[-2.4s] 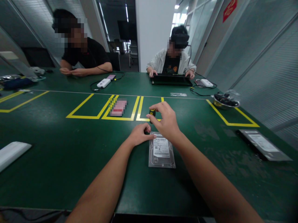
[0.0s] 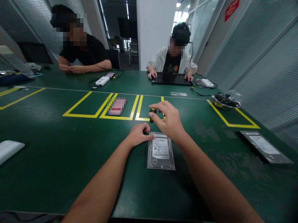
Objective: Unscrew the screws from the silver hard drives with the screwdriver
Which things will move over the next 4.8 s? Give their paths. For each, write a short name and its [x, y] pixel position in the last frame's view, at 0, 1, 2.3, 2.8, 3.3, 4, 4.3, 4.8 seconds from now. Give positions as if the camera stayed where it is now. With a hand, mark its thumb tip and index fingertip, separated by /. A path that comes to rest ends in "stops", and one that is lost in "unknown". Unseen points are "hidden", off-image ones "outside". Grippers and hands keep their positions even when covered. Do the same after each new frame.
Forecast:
black and yellow screwdriver: [152, 115] [153, 115] [153, 116] [152, 116] [156, 114] [188, 133] [184, 134] [184, 135]
right hand: [152, 113]/[149, 108] [155, 113]/[149, 108] [152, 114]/[150, 109] [154, 114]/[148, 108] [158, 112]/[153, 104] [188, 135]/[190, 134] [183, 138]/[185, 136] [182, 138]/[185, 136]

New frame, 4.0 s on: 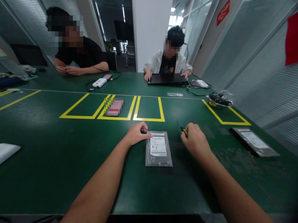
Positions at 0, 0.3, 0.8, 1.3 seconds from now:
left hand: [152, 136]/[147, 131] [152, 136]/[147, 130] [150, 135]/[147, 128] [153, 146]/[151, 126]
right hand: [184, 133]/[186, 131] [179, 136]/[181, 134] stops

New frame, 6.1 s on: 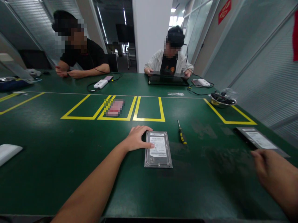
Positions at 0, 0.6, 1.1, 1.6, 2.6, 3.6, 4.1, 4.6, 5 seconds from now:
left hand: [154, 147]/[152, 132] [153, 147]/[152, 132] [152, 148]/[151, 133] [149, 145]/[151, 127] [171, 134]/[171, 134] [158, 129]/[159, 131] [162, 129]/[162, 130] [160, 130]/[162, 132] [161, 131]/[162, 131]

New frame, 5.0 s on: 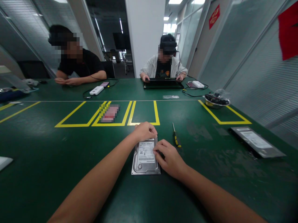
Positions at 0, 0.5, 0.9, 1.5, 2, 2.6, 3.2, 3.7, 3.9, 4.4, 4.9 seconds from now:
black and yellow screwdriver: [176, 138] [174, 129] [178, 132] [182, 119] [165, 113] [156, 118] [157, 117] [156, 117] [153, 118] stops
left hand: [155, 136]/[156, 136] [153, 138]/[153, 138] stops
right hand: [156, 152]/[153, 152] [170, 139]/[172, 138] [181, 138]/[184, 134] [182, 117]/[185, 116] [166, 113]/[169, 99] [157, 119]/[158, 108] [158, 119]/[158, 108] [157, 119]/[157, 109] [154, 119]/[154, 111] [156, 119]/[155, 110] [157, 117]/[155, 112]

